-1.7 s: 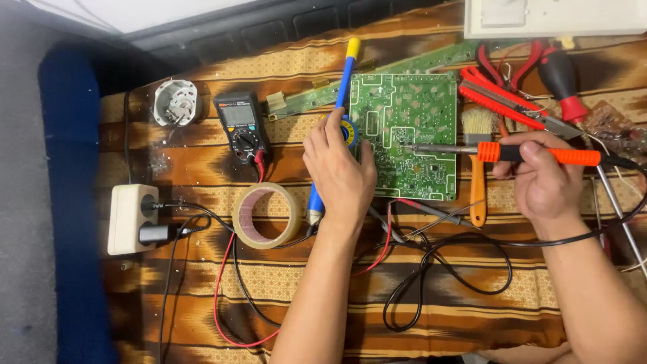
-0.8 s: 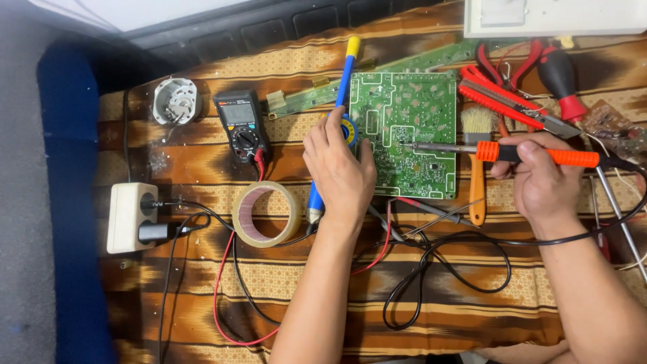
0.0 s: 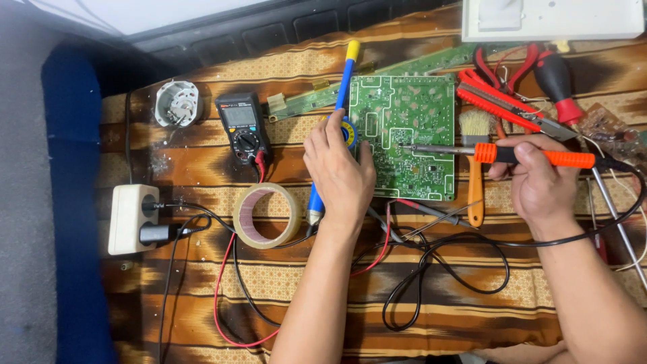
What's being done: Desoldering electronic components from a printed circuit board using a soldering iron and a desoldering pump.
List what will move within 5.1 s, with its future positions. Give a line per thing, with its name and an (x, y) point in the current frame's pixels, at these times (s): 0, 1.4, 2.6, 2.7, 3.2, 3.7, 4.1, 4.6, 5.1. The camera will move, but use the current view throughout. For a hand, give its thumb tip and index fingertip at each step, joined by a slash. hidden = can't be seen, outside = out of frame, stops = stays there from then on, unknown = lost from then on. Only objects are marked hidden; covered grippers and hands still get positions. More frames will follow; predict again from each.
left hand: (363, 141)/(338, 113) (362, 141)/(338, 112) (375, 140)/(339, 112) (375, 139)/(340, 112) (375, 141)/(338, 112) (376, 141)/(339, 112) (375, 141)/(339, 111) (410, 147)/(397, 136) (457, 221)/(451, 210)

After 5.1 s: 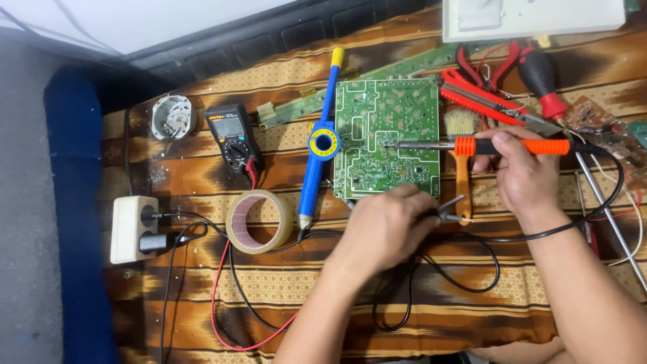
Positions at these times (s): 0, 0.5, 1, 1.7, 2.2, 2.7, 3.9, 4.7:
metal tweezers: (433, 210) (359, 175) (367, 179) (371, 186) (378, 195) (381, 198) stops
left hand: (440, 219)/(435, 209) (385, 175)/(381, 179) (373, 168)/(369, 172) (379, 176)/(365, 184) (383, 185)/(373, 192) (388, 186)/(377, 192) stops

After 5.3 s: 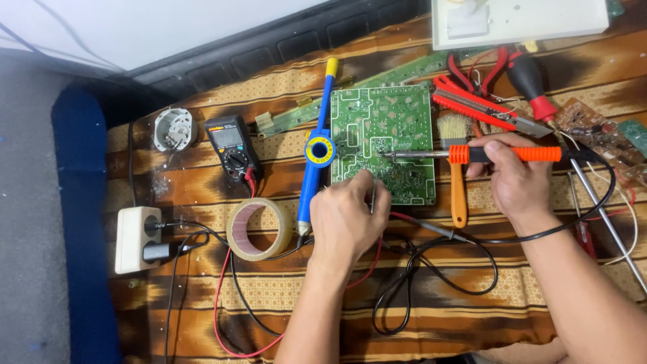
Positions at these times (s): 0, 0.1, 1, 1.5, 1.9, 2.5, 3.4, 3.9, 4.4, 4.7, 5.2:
orange and black soldering iron: (471, 154) (470, 154) (468, 151) (468, 149) (466, 148) (466, 149) (463, 150) (462, 149) (467, 142) (461, 141) (461, 138)
metal tweezers: (372, 201) (369, 196) (347, 177) (369, 133) (368, 134) (370, 132) (371, 130) (370, 129) (368, 132) stops
left hand: (378, 183)/(366, 198) (376, 180)/(366, 196) (372, 180)/(357, 185) (387, 135)/(371, 156) (388, 142)/(367, 157) (380, 136)/(367, 148) (383, 139)/(369, 152) stops
right hand: (491, 142)/(475, 146) (490, 142)/(473, 146) (482, 139)/(465, 144) (482, 137)/(464, 144) (477, 137)/(465, 136) (478, 139)/(464, 140) (478, 140)/(465, 138) (476, 139)/(463, 138) (484, 127)/(469, 127) (479, 126)/(463, 126) (473, 122)/(463, 125)

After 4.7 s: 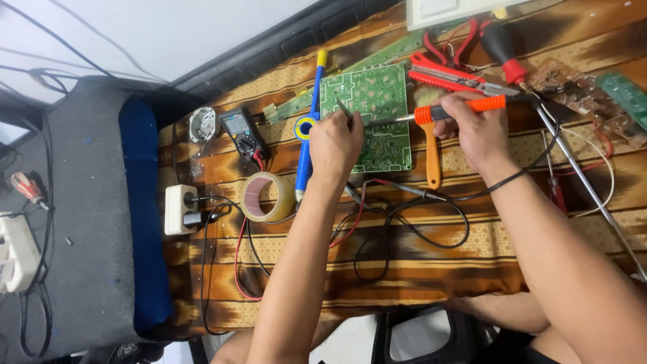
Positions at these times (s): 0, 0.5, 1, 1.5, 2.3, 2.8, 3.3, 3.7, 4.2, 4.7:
orange and black soldering iron: (433, 113) (432, 110) (431, 111) (432, 111) (433, 110) (441, 113) (447, 117) stops
metal tweezers: (349, 115) (348, 116) (350, 116) (348, 117) (345, 118) (315, 148) stops
left hand: (361, 116)/(353, 132) (361, 118)/(353, 133) (361, 118)/(355, 133) (360, 118)/(354, 133) (362, 120)/(354, 131) (328, 130)/(330, 133) stops
right hand: (445, 97)/(435, 99) (440, 94)/(434, 98) (441, 95)/(433, 98) (440, 94)/(434, 99) (440, 92)/(438, 99) (451, 98)/(443, 105) (461, 105)/(449, 111) (461, 108)/(451, 112) stops

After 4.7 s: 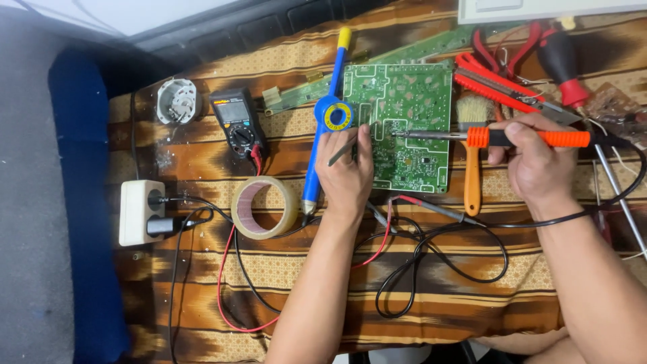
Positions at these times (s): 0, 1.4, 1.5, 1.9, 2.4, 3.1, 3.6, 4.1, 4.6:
metal tweezers: (345, 150) (345, 148) (345, 147) (344, 148) (343, 146) (370, 132) stops
blue solder spool with yellow label: (337, 116) (338, 115) (338, 115) (339, 114) (324, 110) (276, 112) stops
left hand: (364, 128)/(361, 137) (363, 129)/(361, 136) (363, 129)/(360, 138) (362, 128)/(359, 138) (345, 135)/(354, 131) (360, 141)/(348, 129) (359, 144)/(347, 127) (360, 147)/(348, 128) (359, 142)/(352, 132)

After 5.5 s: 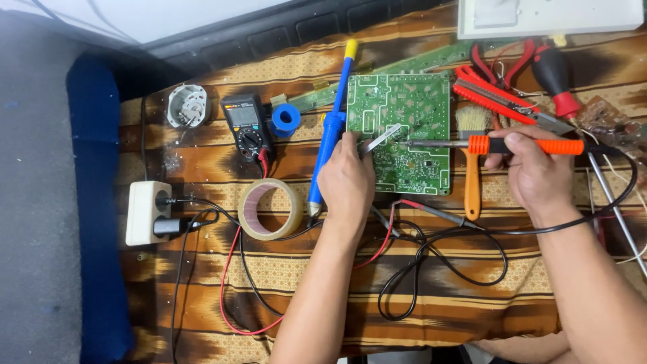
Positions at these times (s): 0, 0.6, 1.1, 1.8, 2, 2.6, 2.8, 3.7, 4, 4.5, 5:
orange and black soldering iron: (491, 146) (488, 143) (558, 117) (580, 187) (494, 197) (144, 181) (177, 144) (196, 160) stops
metal tweezers: (380, 140) (380, 139) (378, 141) (397, 128) (383, 178) (142, 200) (166, 151) (475, 335) (505, 295) (507, 211) (445, 152)
left hand: (364, 143)/(357, 137) (363, 143)/(356, 139) (366, 146)/(357, 140) (381, 167)/(383, 148) (406, 171)/(399, 192) (150, 193)/(178, 207) (174, 155)/(186, 165) outside/(456, 310) outside/(362, 348) (380, 298)/(361, 262) (385, 147)/(375, 116)
right hand: (511, 135)/(497, 137) (506, 133)/(493, 134) (593, 115)/(573, 107) (571, 209)/(587, 187) (471, 225)/(493, 201) outside/(391, 328) outside/(401, 331) (461, 331)/(449, 317) (510, 291)/(487, 291) (458, 201)/(459, 194) (409, 148)/(402, 140)

